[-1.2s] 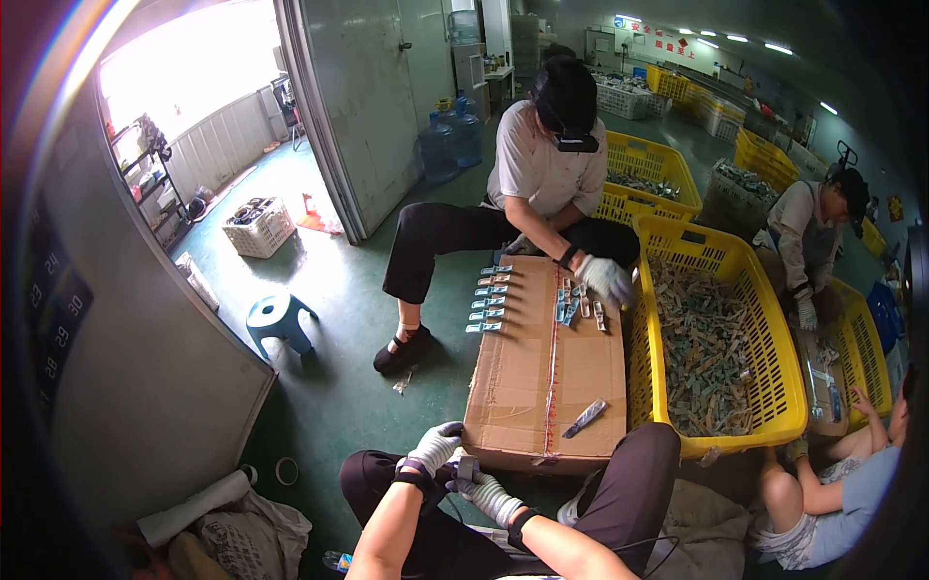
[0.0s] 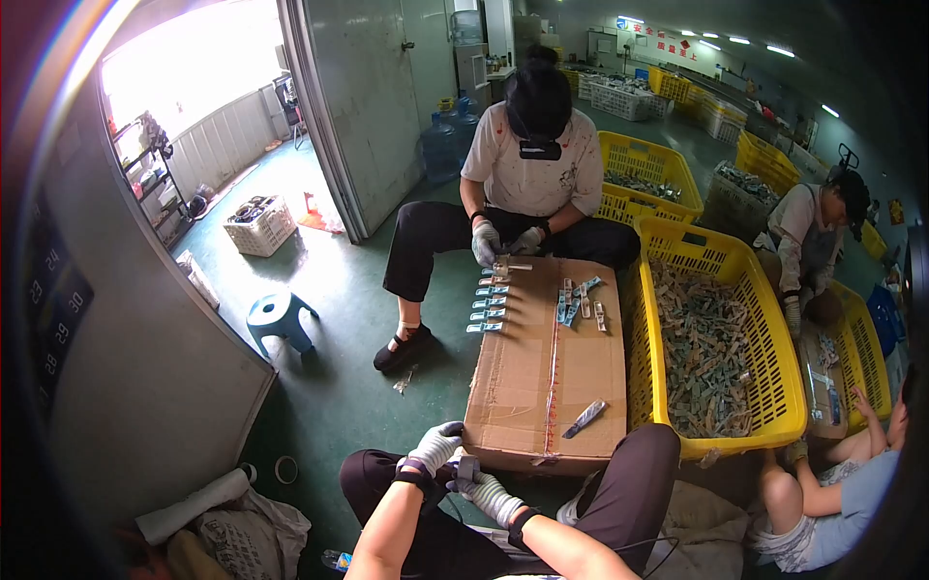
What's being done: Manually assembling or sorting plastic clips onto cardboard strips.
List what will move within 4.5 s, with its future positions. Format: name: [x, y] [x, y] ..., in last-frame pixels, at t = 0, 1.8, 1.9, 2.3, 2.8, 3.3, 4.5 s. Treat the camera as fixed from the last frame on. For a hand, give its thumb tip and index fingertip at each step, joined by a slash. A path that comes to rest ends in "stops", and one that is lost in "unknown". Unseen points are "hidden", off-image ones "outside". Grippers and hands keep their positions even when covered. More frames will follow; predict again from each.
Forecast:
left hand: [462, 441]/[467, 428] [462, 442]/[467, 429] [461, 442]/[467, 429] [461, 441]/[466, 427] [454, 442]/[459, 430] [455, 478]/[470, 462] [476, 459]/[479, 459]
right hand: [456, 487]/[455, 470] [455, 488]/[454, 470] [454, 488]/[453, 470] [454, 486]/[454, 470] [452, 486]/[451, 472] [454, 480]/[446, 479] [590, 422]/[593, 413]

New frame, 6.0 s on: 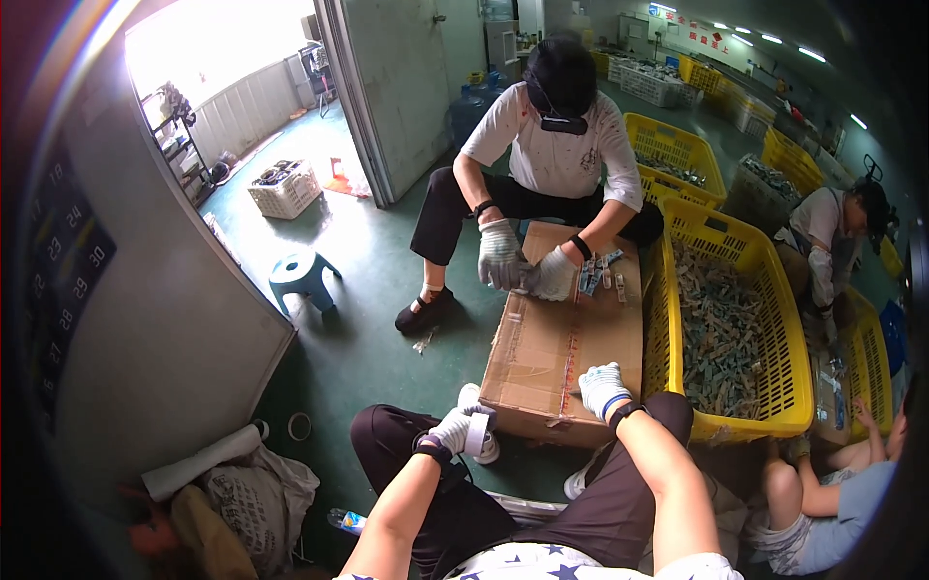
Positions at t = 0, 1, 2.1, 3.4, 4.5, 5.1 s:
roll of clear tape: [476, 434] [475, 434] [486, 439] [519, 407] [551, 403] [567, 381]
small knife with wrapped handle: [579, 391] [575, 391] [492, 401] [601, 371] stops
left hand: [484, 413]/[490, 412] [480, 406]/[481, 404] [497, 419]/[497, 414] [508, 401]/[517, 379] [530, 275]/[508, 257] [560, 251]/[529, 246]
right hand: [587, 391]/[590, 386] [593, 389]/[592, 385] [505, 403]/[507, 402] [522, 399]/[517, 392] [554, 390]/[549, 376] [555, 403]/[554, 391]

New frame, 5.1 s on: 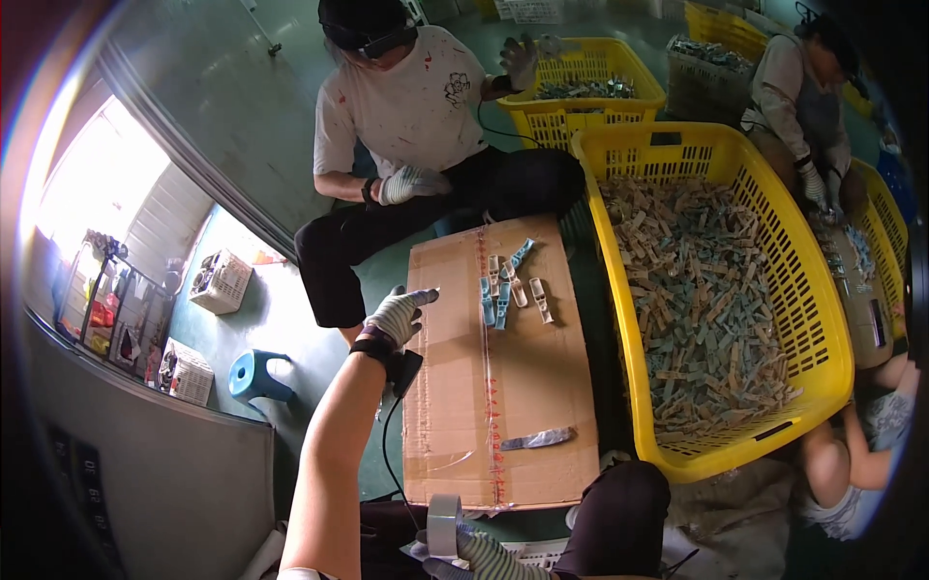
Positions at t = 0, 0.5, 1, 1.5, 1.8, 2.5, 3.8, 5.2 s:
roll of clear tape: [443, 526] [437, 532] [411, 543] [422, 518] [424, 512] [427, 517] [426, 517] [435, 514]
left hand: [434, 293]/[408, 290] [410, 312]/[418, 302] [394, 335]/[384, 330] [405, 506]/[406, 479] [417, 498]/[419, 479] [429, 504]/[438, 490] stops
right hand: [425, 563]/[422, 548] [423, 576]/[417, 561] [412, 562]/[407, 557] [415, 526]/[413, 517] [410, 521]/[408, 516] [409, 527]/[406, 524] [601, 346]/[620, 314] [482, 519]/[491, 480]

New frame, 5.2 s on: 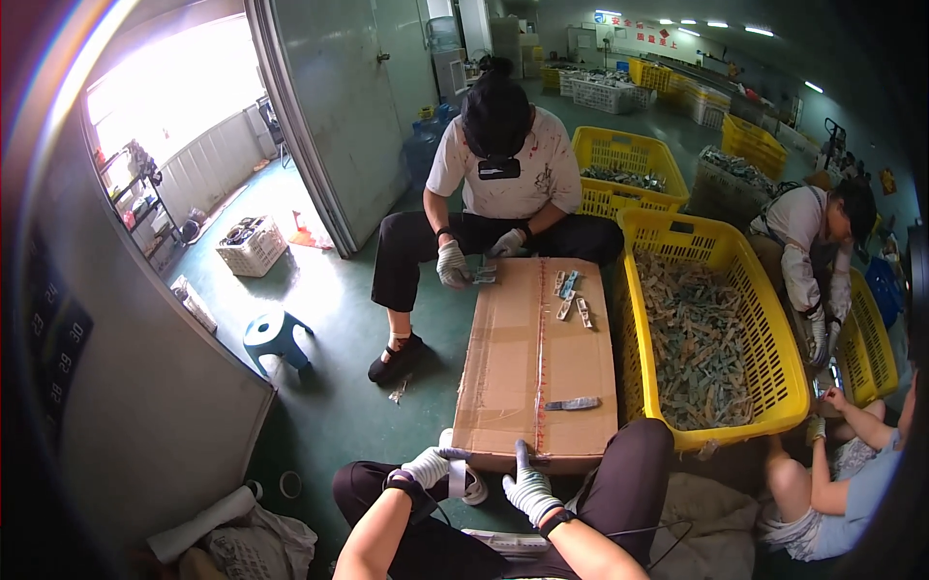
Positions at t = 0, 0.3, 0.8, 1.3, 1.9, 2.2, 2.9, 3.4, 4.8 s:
right hand: [508, 480]/[525, 442] [508, 482]/[527, 442] [508, 482]/[526, 442] [510, 482]/[525, 444] [510, 482]/[526, 444] [509, 481]/[524, 444] [553, 383]/[581, 357] [553, 382]/[559, 368] [507, 489]/[519, 453]

